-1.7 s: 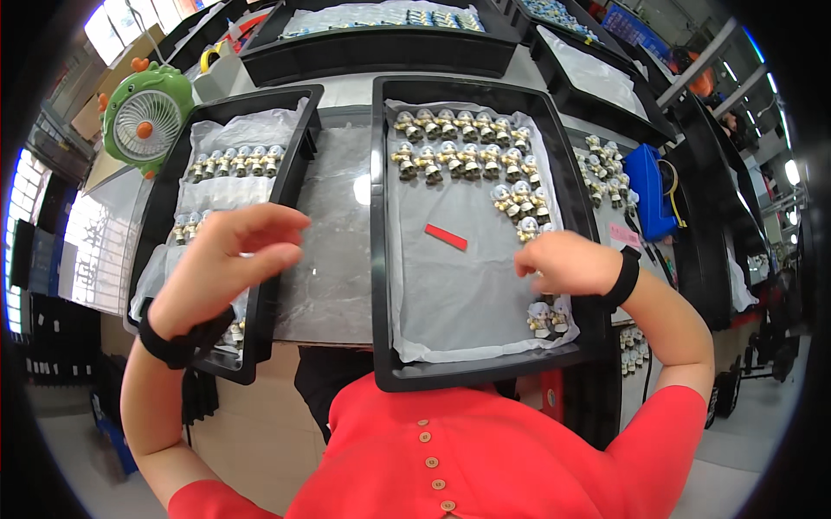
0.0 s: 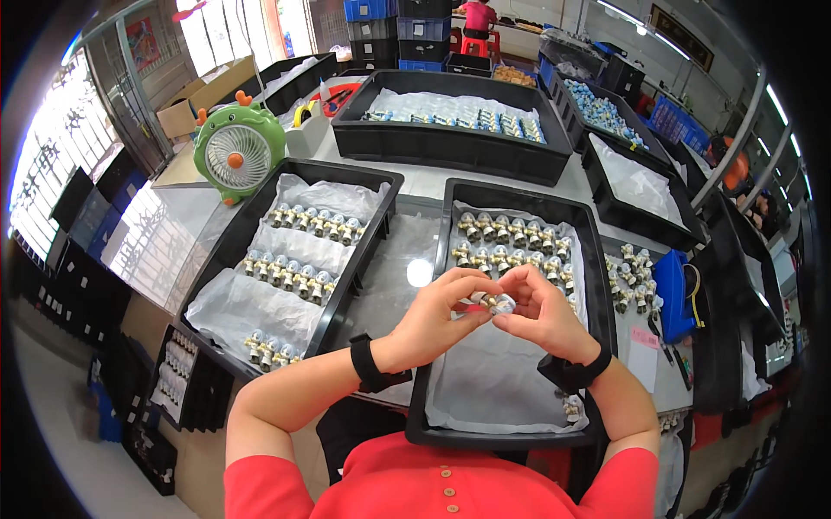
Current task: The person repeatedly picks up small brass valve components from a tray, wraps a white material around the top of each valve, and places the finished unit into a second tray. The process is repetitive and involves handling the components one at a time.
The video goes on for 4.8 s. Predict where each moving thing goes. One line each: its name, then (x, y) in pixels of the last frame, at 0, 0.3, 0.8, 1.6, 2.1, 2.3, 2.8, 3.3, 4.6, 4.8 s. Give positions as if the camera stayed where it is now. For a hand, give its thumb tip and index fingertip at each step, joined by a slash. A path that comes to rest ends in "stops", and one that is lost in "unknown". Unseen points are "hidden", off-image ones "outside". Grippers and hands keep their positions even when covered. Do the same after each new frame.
white and gold figurine with pale blue hair: (495, 304) (485, 298) (487, 303) (484, 304) (484, 304) (485, 301) (479, 298) (480, 314) stops
left hand: (487, 317)/(499, 291) (476, 307)/(480, 291) (476, 300)/(484, 279) (483, 313)/(481, 277) (481, 313)/(480, 277) (478, 307)/(479, 277) (479, 306)/(482, 283) (478, 303)/(490, 280) (468, 288)/(496, 285) (466, 286)/(491, 277)
right hand: (495, 320)/(498, 288) (492, 318)/(492, 286) (494, 316)/(496, 279) (494, 307)/(485, 279) (493, 307)/(484, 279) (495, 305)/(487, 276) (482, 328)/(484, 286) (477, 345)/(480, 281) (476, 345)/(485, 281) (476, 342)/(487, 278)

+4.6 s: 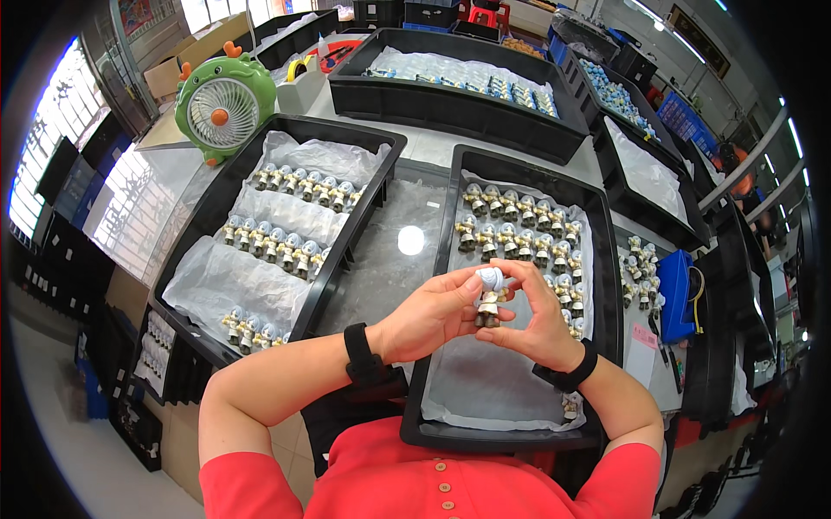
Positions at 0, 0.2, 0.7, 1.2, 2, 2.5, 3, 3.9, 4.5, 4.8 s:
left hand: (479, 274)/(507, 270) (476, 271)/(502, 261) (475, 271)/(494, 255) (474, 266)/(495, 255) (466, 258)/(497, 254) (495, 296)/(506, 270) (480, 279)/(496, 259) (477, 276)/(493, 261) (479, 272)/(495, 267) (484, 280)/(497, 268)
right hand: (480, 335)/(496, 265) (481, 332)/(499, 262) (482, 330)/(503, 282) (482, 322)/(500, 287) (485, 324)/(504, 268) (487, 326)/(496, 278) (507, 298)/(510, 265) (509, 292)/(507, 264) (510, 289)/(505, 270) (509, 292)/(506, 276)

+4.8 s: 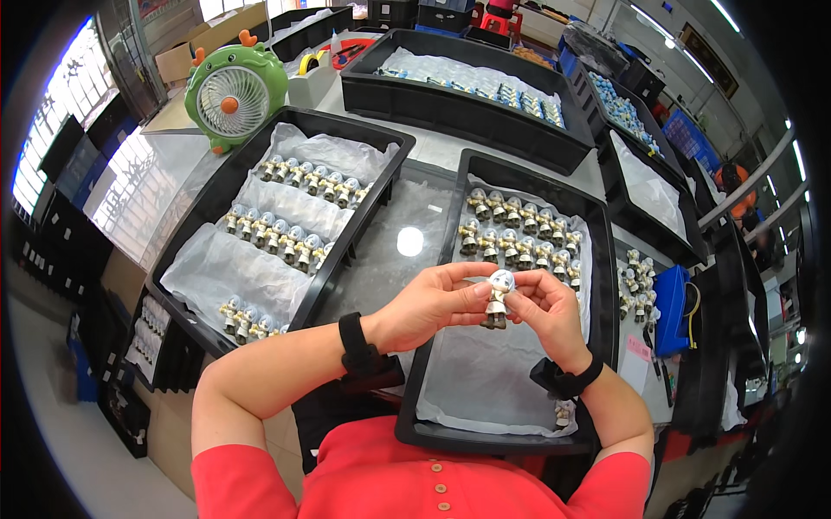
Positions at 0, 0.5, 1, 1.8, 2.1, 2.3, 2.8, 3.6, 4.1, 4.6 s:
white and gold figurine with pale blue hair: (499, 298) (494, 296) (494, 294) (219, 283) (220, 297) stops
white and gold figurine with pale blue hair: hidden hidden hidden hidden hidden (556, 392) (556, 392) (560, 379) (516, 314) (499, 285)
left hand: (486, 283)/(498, 272) (488, 291)/(497, 266) (492, 311)/(506, 266) (225, 290)/(227, 267) (220, 303)/(220, 283) (221, 307)/(220, 284) (197, 295)/(194, 283) (503, 353)/(510, 342) (501, 321)/(508, 281) (484, 300)/(492, 264)
right hand: (509, 296)/(507, 281) (509, 300)/(509, 278) (499, 309)/(512, 287) (508, 304)/(506, 295) (508, 304)/(507, 297) (508, 304)/(507, 297) (534, 371)/(531, 354) (567, 391)/(566, 370) (505, 332)/(519, 308) (489, 305)/(508, 265)

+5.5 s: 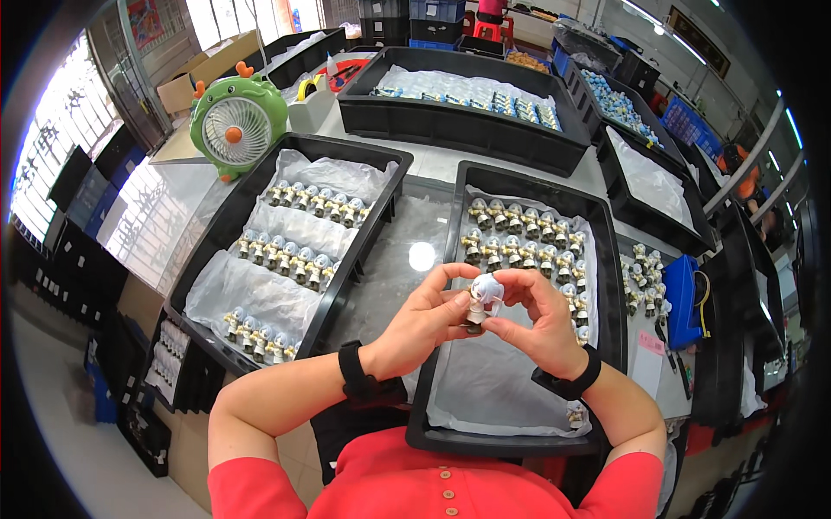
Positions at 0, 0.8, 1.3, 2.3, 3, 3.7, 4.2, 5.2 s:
left hand: (467, 290)/(479, 275) (459, 283)/(499, 291) unknown
right hand: (488, 323)/(497, 278) (471, 351)/(488, 280) (473, 350)/(488, 283) (473, 348)/(491, 278) (480, 339)/(492, 272) (487, 328)/(502, 264) (484, 330)/(500, 267) (482, 335)/(499, 266)

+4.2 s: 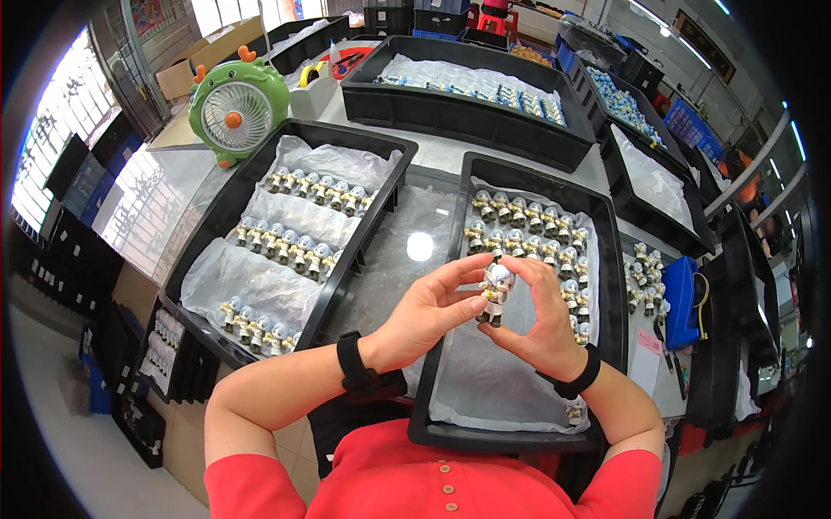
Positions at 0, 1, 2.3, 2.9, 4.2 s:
white and gold figurine with pale blue hair: (495, 293) (494, 295) (225, 308) (226, 303) (218, 300)
left hand: (486, 300)/(490, 255) (480, 288)/(488, 260) (220, 310)/(219, 287) (222, 304)/(211, 300) (213, 283)/(209, 272)
right hand: (488, 324)/(507, 261) (486, 330)/(506, 260) (506, 322)/(507, 274) (505, 320)/(501, 285) (564, 325)/(562, 301)

